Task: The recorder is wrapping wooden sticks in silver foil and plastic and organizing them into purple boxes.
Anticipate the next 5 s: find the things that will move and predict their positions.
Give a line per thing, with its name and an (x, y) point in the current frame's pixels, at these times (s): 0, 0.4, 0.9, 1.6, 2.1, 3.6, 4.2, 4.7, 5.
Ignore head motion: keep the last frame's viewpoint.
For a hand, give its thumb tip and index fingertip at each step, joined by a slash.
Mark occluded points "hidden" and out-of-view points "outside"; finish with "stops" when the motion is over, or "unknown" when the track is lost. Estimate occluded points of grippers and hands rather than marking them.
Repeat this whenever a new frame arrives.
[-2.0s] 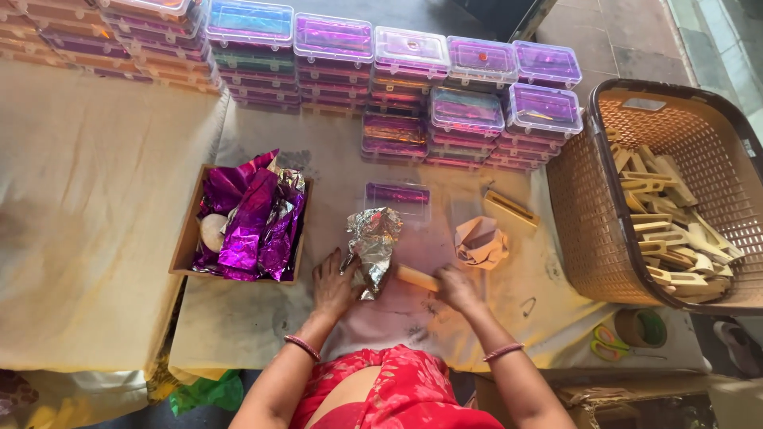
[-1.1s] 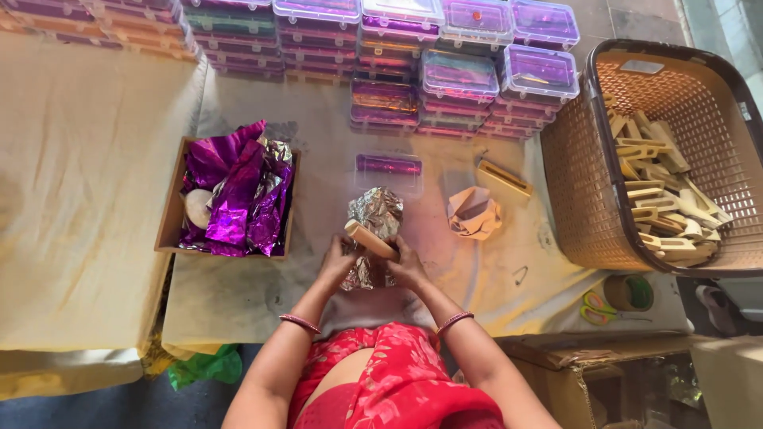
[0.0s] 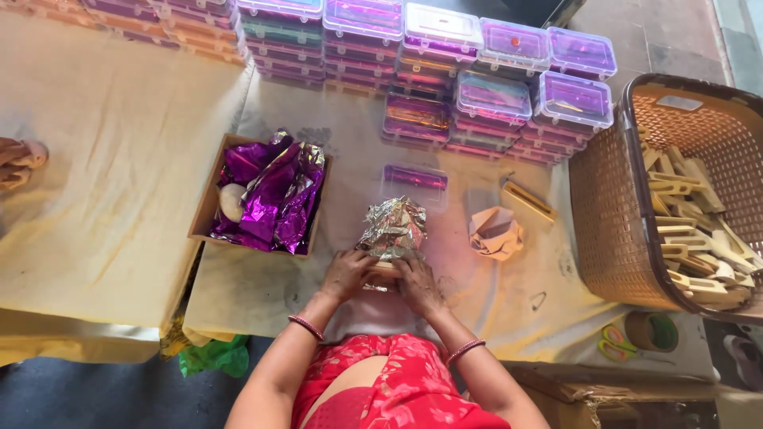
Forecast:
wooden stick: (383, 272) (386, 274) (393, 281) (397, 286) (398, 281) (398, 271) (393, 261) (382, 262) (374, 263)
left hand: (373, 276)/(376, 260) (373, 279)/(377, 261) (375, 285)/(378, 267) (376, 289)/(379, 271) (373, 283)/(379, 266) (385, 274)/(383, 266) (380, 255)/(376, 253) (379, 253)/(372, 253) (373, 252)/(368, 245)
right hand: (399, 280)/(395, 259) (396, 271)/(396, 256) (368, 247)/(366, 236) (384, 217)/(385, 200) (416, 235)/(427, 220) (411, 280)/(415, 277) (410, 259)/(412, 258) (396, 266)/(386, 255) (392, 273)/(385, 259)

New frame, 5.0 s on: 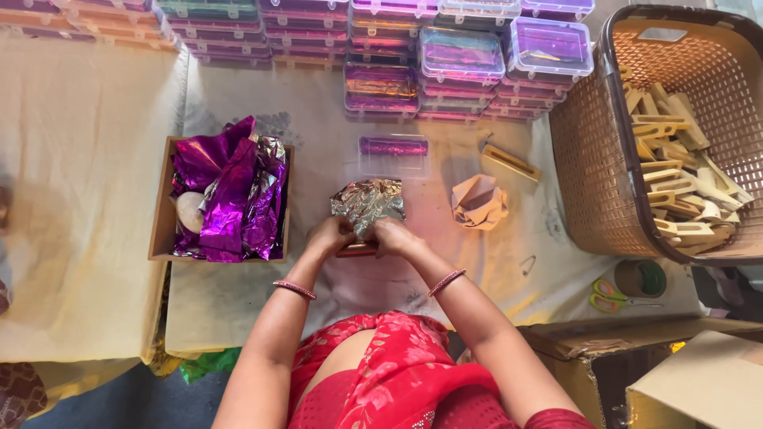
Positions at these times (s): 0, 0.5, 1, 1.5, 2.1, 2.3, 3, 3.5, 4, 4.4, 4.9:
left hand: (355, 237)/(349, 229) (346, 255)/(338, 228) (336, 256)/(331, 231) (362, 253)/(362, 245) (357, 259)/(364, 248) (357, 263)/(362, 249) (358, 260)/(361, 244) (361, 260)/(363, 234) (356, 249)/(360, 234) (370, 237)/(365, 219) (363, 237)/(362, 225)
right hand: (378, 256)/(369, 242) (380, 256)/(368, 238) (383, 252)/(372, 234) (386, 255)/(374, 242) (352, 193)/(334, 184) (372, 219)/(369, 210) (394, 252)/(377, 243) (384, 248)/(377, 238) (381, 248)/(373, 236) (383, 232)/(375, 215) (385, 239)/(383, 226)

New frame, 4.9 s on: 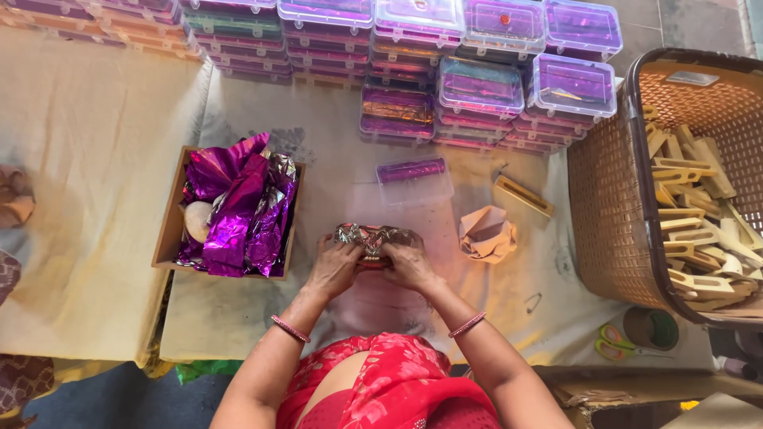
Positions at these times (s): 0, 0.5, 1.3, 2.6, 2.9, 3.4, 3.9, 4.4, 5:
silver foil sheet: (374, 242) (376, 240) (379, 247) (376, 250) (377, 251) (368, 251) (374, 250) (372, 248) (411, 271)
left hand: (362, 266)/(362, 253) (366, 256)/(361, 242) (363, 248)/(361, 244) (366, 254)/(363, 251) (365, 252)/(361, 249) (350, 251)/(353, 246) (361, 256)/(363, 246) (354, 250)/(363, 241) (372, 193)/(377, 203)
right hand: (385, 269)/(384, 256) (392, 258)/(386, 242) (392, 252)/(386, 238) (398, 252)/(389, 250) (395, 258)/(389, 250) (394, 251)/(388, 246) (397, 252)/(385, 247) (377, 253)/(374, 235) (431, 281)/(427, 270)

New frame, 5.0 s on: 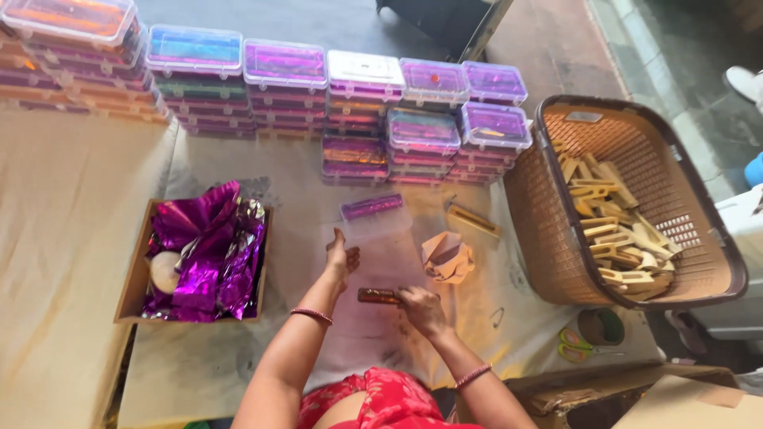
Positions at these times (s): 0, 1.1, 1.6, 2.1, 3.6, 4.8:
silver foil sheet: (380, 296) (359, 223) (352, 215) (351, 216) (366, 221) (389, 237)
clear plastic box: (376, 217) (372, 207) (372, 207) (372, 209) (375, 212) (386, 235)
peach cloth: (447, 257) (447, 257) (447, 257) (447, 257) (447, 257) (411, 336)
left hand: (336, 229)/(341, 239) (351, 235)/(334, 224) (341, 236)/(329, 222) (338, 234)/(336, 220) (361, 249)/(365, 246) (355, 284)/(358, 271)
right hand: (400, 303)/(396, 293) (379, 225)/(376, 215) (374, 224)/(367, 213) (373, 223)/(364, 215) (378, 218)/(377, 210) (399, 343)/(390, 336)

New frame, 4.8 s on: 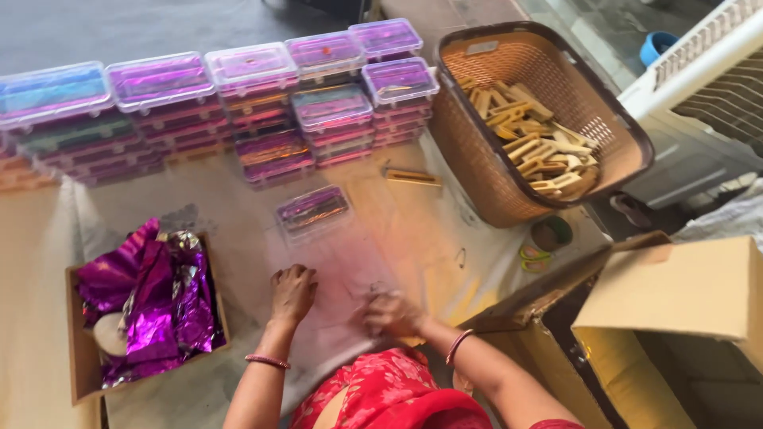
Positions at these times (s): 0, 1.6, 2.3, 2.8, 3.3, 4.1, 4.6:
peach cloth: (384, 312) (442, 241) stops
pale wooden stick: hidden hidden (556, 162) (549, 159) (591, 93) (359, 227) (356, 267)
right hand: (373, 323)/(362, 320) (503, 150)/(505, 136) (535, 162)/(541, 153) (541, 159)/(576, 159) (559, 103)/(575, 103) (380, 240)/(371, 225) (385, 255)/(385, 233)

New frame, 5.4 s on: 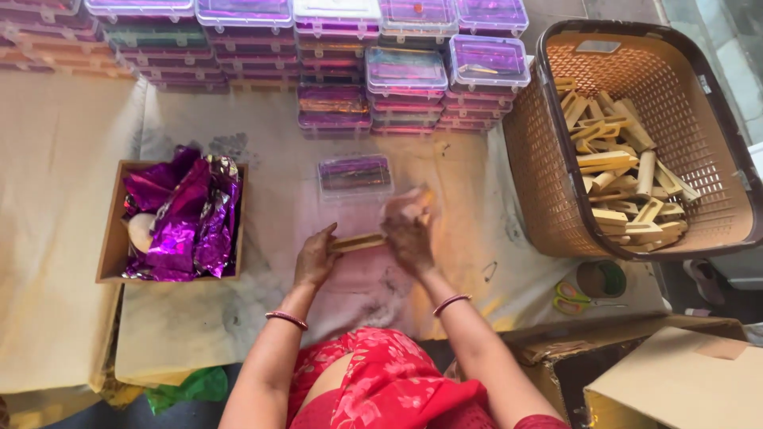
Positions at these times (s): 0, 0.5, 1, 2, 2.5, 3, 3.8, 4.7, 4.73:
peach cloth: (411, 207) (351, 228) (344, 218) (411, 210) (353, 255) (320, 230) (351, 236) (385, 220) (379, 223)
pale wooden stick: (359, 243) (378, 238) (346, 243) (362, 251) (338, 260) (343, 259) (350, 258) (362, 248) (359, 250)
slotted wooden stick: (429, 197) (429, 197) (429, 197) (435, 198) (350, 248) hidden hidden hidden hidden
left hand: (341, 255)/(334, 224) (339, 248)/(332, 218) (337, 242)/(336, 241) (340, 259)/(338, 248) (341, 264)/(331, 231) (334, 258)/(333, 251) (336, 260)/(335, 244) (343, 262)/(337, 230) (345, 263)/(336, 229)
right hand: (386, 241)/(381, 227) (345, 257)/(339, 240) (359, 238)/(356, 230) (417, 224)/(431, 214) (379, 250)/(373, 242) (342, 253)/(339, 231) (372, 257)/(369, 249) (393, 241)/(397, 231) (388, 243)/(391, 231)

